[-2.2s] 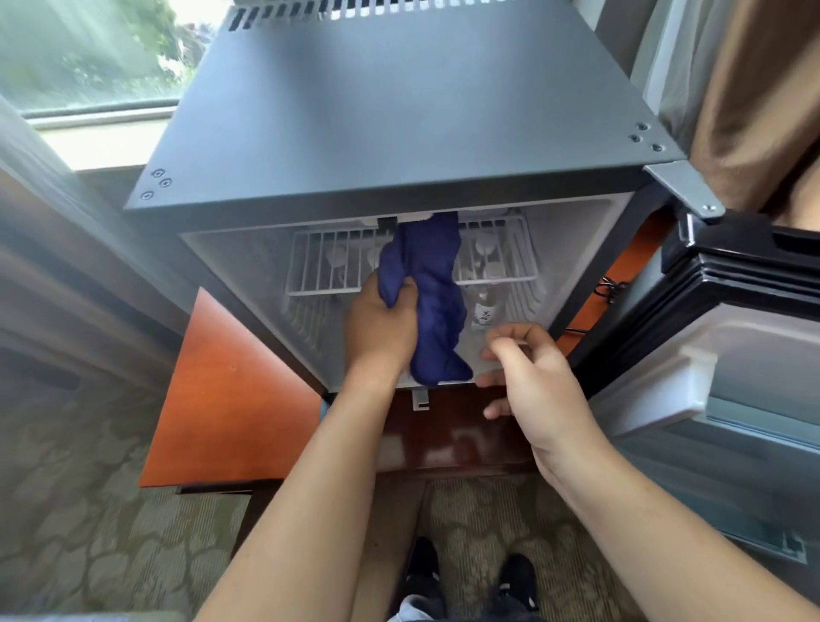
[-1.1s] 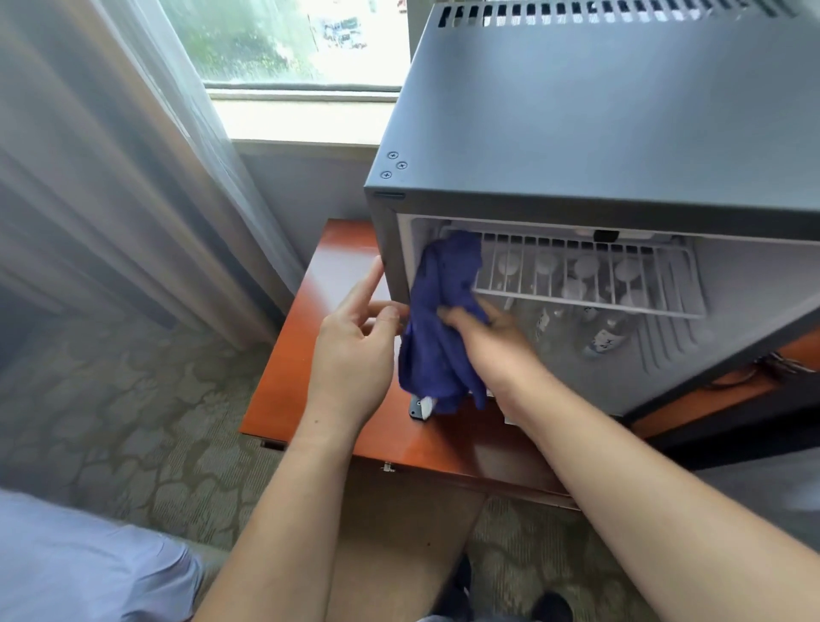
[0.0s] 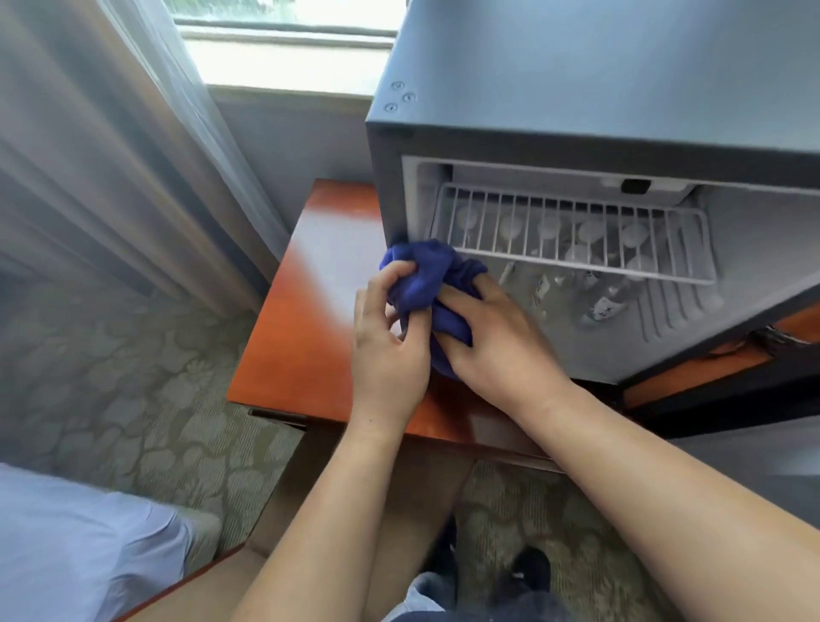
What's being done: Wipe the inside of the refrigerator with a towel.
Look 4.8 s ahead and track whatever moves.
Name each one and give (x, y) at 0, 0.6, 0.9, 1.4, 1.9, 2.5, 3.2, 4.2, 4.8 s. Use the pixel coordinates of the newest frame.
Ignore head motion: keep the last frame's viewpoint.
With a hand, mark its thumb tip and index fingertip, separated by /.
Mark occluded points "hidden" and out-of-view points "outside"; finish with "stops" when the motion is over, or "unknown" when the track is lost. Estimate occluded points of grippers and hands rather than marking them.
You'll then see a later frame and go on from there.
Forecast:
blue towel: (433, 292) (431, 365) (455, 372) (579, 424) (556, 403) (480, 397) (579, 434) outside (456, 183)
left hand: (417, 310)/(408, 272) (420, 371)/(418, 349) (445, 365)/(440, 356) (579, 403)/(570, 393) (541, 385)/(547, 380) (461, 398)/(470, 391) (575, 411)/(573, 406) (784, 209)/outside (405, 179)/(453, 161)
right hand: (435, 323)/(418, 283) (428, 382)/(422, 363) (456, 379)/(454, 354) (571, 410)/(568, 410) (550, 392)/(540, 396) (477, 391)/(470, 380) (591, 432)/(588, 411) outside (427, 193)/(431, 159)

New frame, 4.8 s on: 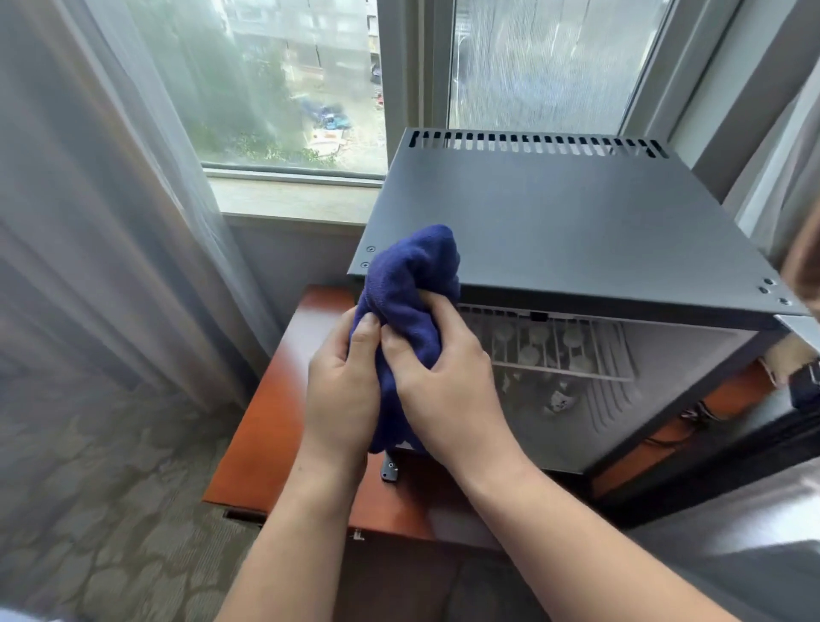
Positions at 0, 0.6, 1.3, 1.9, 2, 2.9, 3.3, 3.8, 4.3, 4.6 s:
blue towel: (405, 321) (493, 334) (752, 357) (594, 336) (546, 329) (369, 374) (384, 429) (392, 466) (396, 480) (467, 490)
left hand: (371, 315)/(403, 306) (462, 327)/(490, 315) (711, 340)/(761, 344) (555, 331)/(598, 322) (512, 325)/(553, 315) (360, 370)/(375, 365) (375, 437)/(383, 422) (385, 459)/(382, 440) (388, 455)/(393, 464) (457, 464)/(455, 466)
right hand: (384, 329)/(386, 309) (480, 337)/(478, 313) (728, 355)/(743, 323) (569, 349)/(577, 308) (524, 346)/(531, 304) (372, 395)/(355, 359) (381, 430)/(372, 430) (390, 466)/(381, 459) (397, 469)/(396, 477) (461, 490)/(454, 482)

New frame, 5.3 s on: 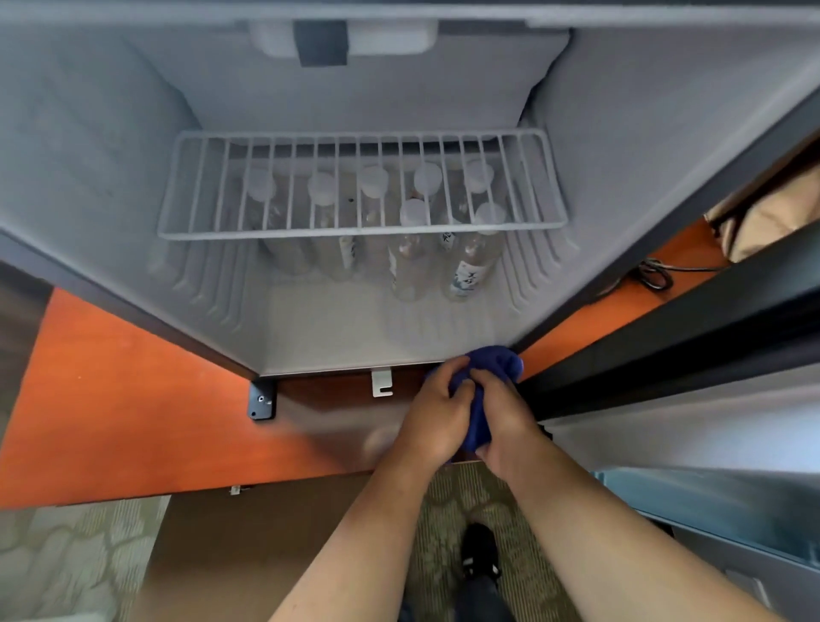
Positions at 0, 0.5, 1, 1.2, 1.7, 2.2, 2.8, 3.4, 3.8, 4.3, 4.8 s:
blue towel: (482, 389) (474, 382) (464, 364) (461, 358) (489, 362) (438, 408) (382, 432) (339, 440) (452, 465) (467, 536) outside
left hand: (468, 382)/(473, 362) (457, 382)/(462, 355) (448, 358)/(457, 330) (448, 357)/(454, 333) (467, 374)/(480, 343) (429, 400)/(431, 375) (357, 431)/(362, 411) (333, 460)/(333, 434) (434, 458)/(435, 441) (497, 515)/(461, 457) outside

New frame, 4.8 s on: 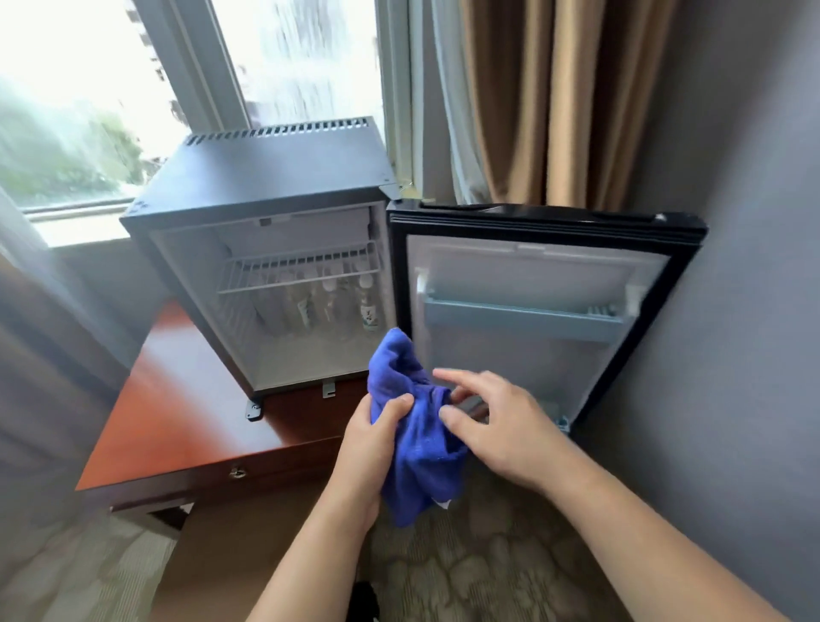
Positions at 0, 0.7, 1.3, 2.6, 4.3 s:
blue towel: (413, 430) (575, 359) (567, 356) (154, 379) (250, 248)
mini fridge door: (528, 327) (528, 327) (515, 330) (346, 392) (326, 319)
left hand: (411, 399)/(415, 392) (579, 318)/(575, 315) (563, 320)/(564, 316) (92, 316)/(157, 324) (238, 208)/(244, 210)
right hand: (450, 406)/(437, 364) (610, 338)/(620, 259) (592, 289)/(609, 213) (294, 381)/(292, 349) (290, 320)/(275, 314)

